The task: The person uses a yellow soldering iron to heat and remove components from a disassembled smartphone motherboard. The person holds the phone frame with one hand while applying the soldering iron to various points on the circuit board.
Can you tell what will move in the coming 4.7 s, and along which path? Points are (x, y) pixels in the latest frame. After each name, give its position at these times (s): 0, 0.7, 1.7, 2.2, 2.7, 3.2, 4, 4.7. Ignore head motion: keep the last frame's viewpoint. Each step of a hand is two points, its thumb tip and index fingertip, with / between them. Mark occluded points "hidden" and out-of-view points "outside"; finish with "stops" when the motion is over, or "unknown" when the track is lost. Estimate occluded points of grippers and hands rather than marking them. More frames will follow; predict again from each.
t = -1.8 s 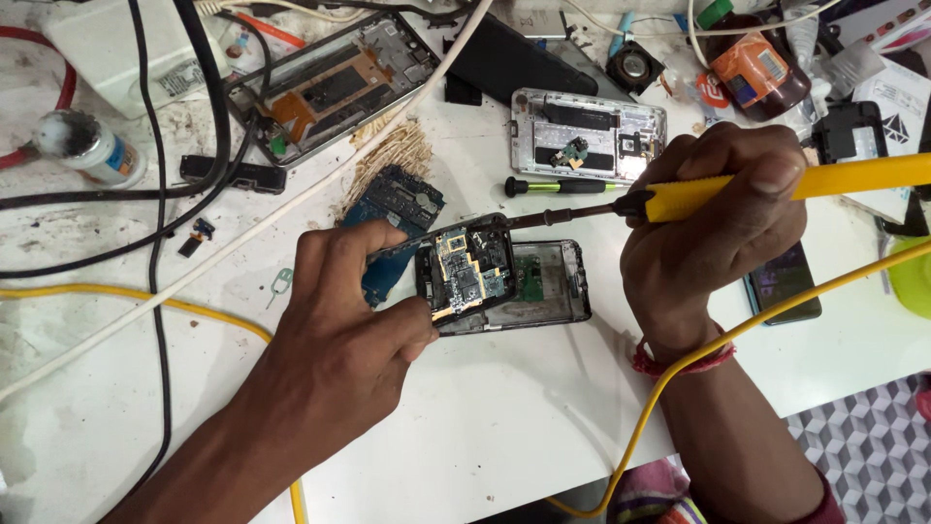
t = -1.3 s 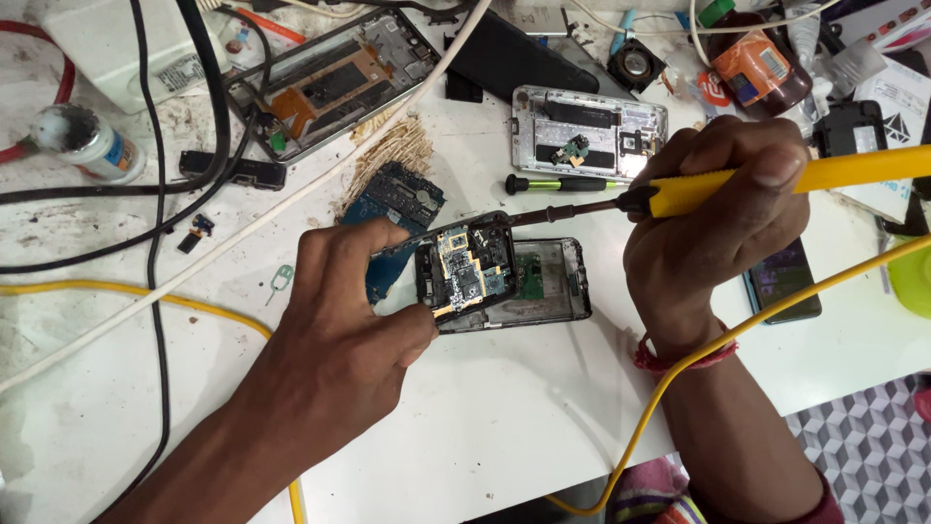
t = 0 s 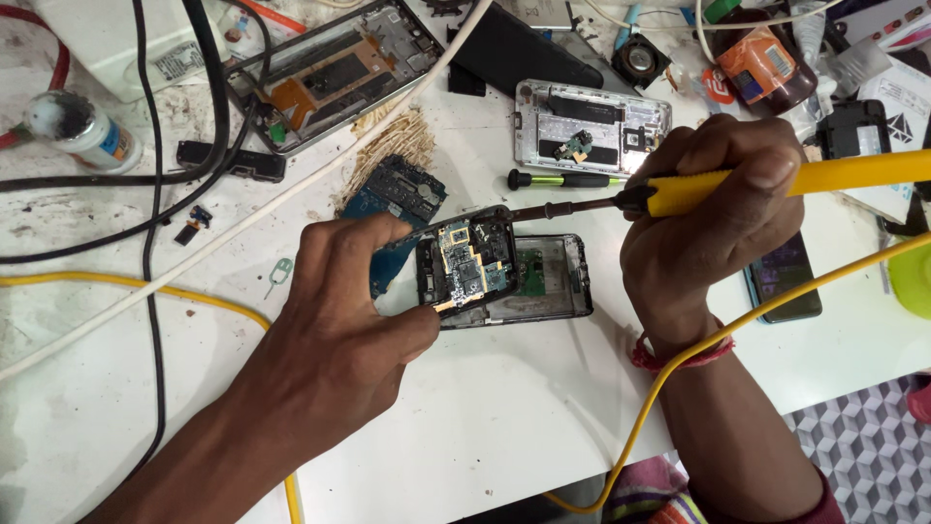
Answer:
yellow soldering iron: (698, 191) (657, 201) (656, 215) (735, 204) (729, 207) (737, 201) (725, 213) (723, 205)
left hand: (397, 329)/(423, 329) (436, 333)/(445, 268) (444, 336)/(424, 226) (446, 340)/(417, 227) (448, 339)/(421, 226) stops
right hand: (788, 174)/(703, 169) (708, 183)/(646, 184) (728, 199)/(660, 194) (876, 200)/(766, 179) (862, 206)/(759, 181) (848, 220)/(775, 165) (855, 244)/(755, 182) (878, 214)/(749, 185)

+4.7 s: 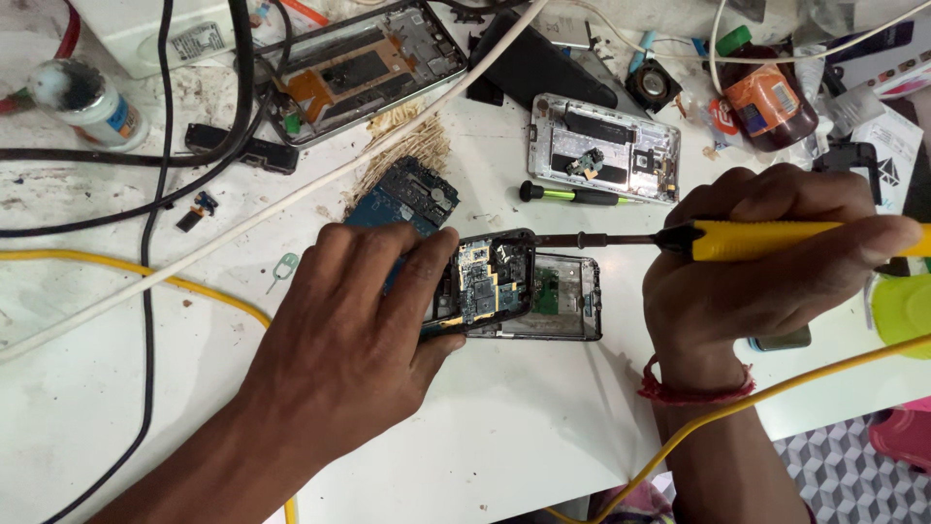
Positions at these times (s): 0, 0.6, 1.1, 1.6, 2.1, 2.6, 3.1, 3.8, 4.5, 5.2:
yellow soldering iron: (743, 240) (762, 226) (759, 236) (740, 254) (714, 325) (698, 341) (668, 335) (661, 344) (680, 350) (695, 331)
right hand: (903, 264)/(768, 222) (878, 233)/(802, 191) (870, 241)/(789, 204) (849, 271)/(772, 222) (818, 366)/(758, 301) (815, 395)/(736, 314) (748, 357)/(666, 288) (742, 386)/(678, 319) (787, 391)/(709, 311) (805, 362)/(728, 301)

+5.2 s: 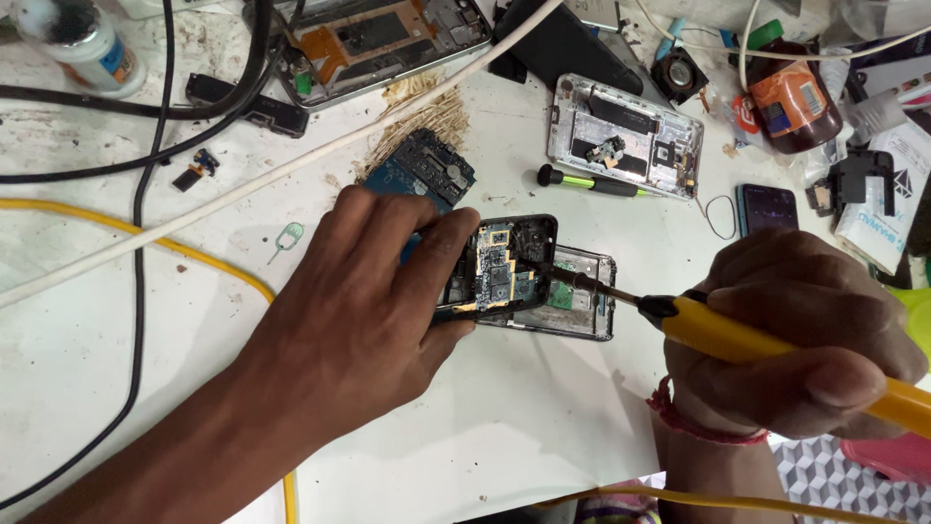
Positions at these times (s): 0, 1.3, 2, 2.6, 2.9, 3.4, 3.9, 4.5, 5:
yellow soldering iron: (722, 335) (717, 315) (893, 284) (866, 173) (859, 187) (874, 187) (759, 198) (769, 234) (784, 256)
black phone frame with motherboard: (483, 268) (487, 271) (479, 266) (452, 331) (449, 315) (464, 283) (468, 298) (472, 287) (472, 286)
left hand: (459, 338)/(461, 218) (459, 340)/(469, 224) (462, 340)/(460, 217) (411, 251)/(449, 241) (382, 272)/(411, 249) (422, 359)/(449, 276) (427, 365)/(470, 230) (434, 357)/(467, 231) (437, 358)/(466, 237)
right hand: (847, 375)/(755, 305) (871, 345)/(774, 298) outside/(841, 253) outside/(843, 183) outside/(843, 191) outside/(851, 196) (904, 146)/(754, 183) (930, 222)/(771, 226) outside/(774, 239)

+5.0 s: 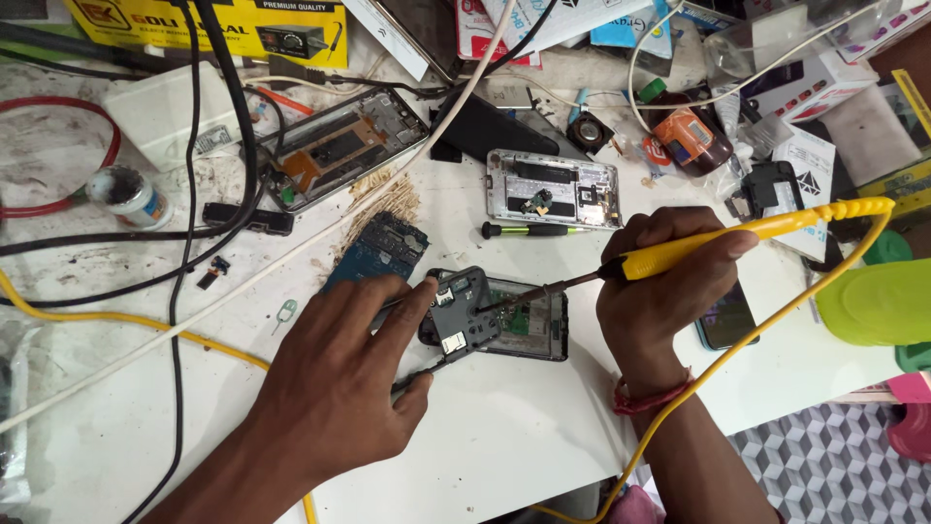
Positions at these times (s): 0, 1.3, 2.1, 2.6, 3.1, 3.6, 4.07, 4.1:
yellow soldering iron: (662, 256) (645, 227) (632, 211) (636, 209) (650, 216) stops
left hand: (420, 381)/(424, 284) (424, 383)/(441, 288) (420, 381)/(447, 288) (421, 380)/(449, 286) (422, 383)/(443, 278) stops
right hand: (752, 252)/(659, 245) (731, 197)/(641, 223) (696, 165)/(623, 213) (696, 168)/(625, 214) (731, 168)/(646, 214) (735, 182)/(653, 210) stops

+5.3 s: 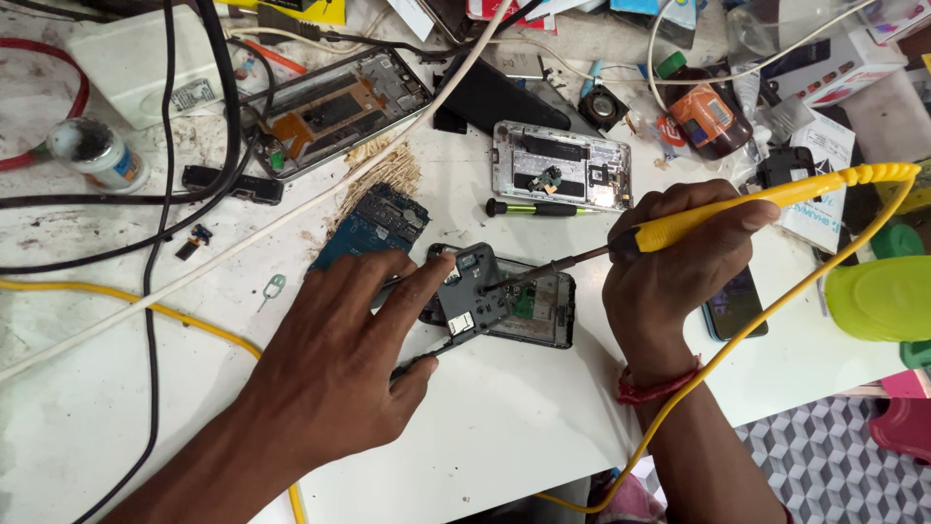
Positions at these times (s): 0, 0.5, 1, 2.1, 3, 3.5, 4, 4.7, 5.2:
yellow soldering iron: (676, 227) (666, 204) (671, 208) (678, 219) (684, 240) (693, 257) (684, 264) stops
black phone frame with motherboard: (445, 303) (448, 303) (443, 304) (440, 301) (449, 335) (458, 309) (459, 311) (463, 302) (464, 301)
left hand: (428, 370)/(442, 253) (430, 367)/(445, 257) (424, 368)/(440, 249) (425, 366)/(436, 248) (424, 377)/(445, 273) (424, 358)/(453, 266) (425, 361)/(453, 269) (427, 356)/(438, 256) (429, 353)/(443, 253)
right hand: (779, 226)/(674, 217) (774, 167)/(661, 199) (762, 172)/(669, 204) (774, 196)/(674, 210) (773, 227)/(673, 232) (765, 252)/(675, 248) (754, 259)/(663, 263) (723, 255)/(671, 265) (733, 251)/(674, 270)

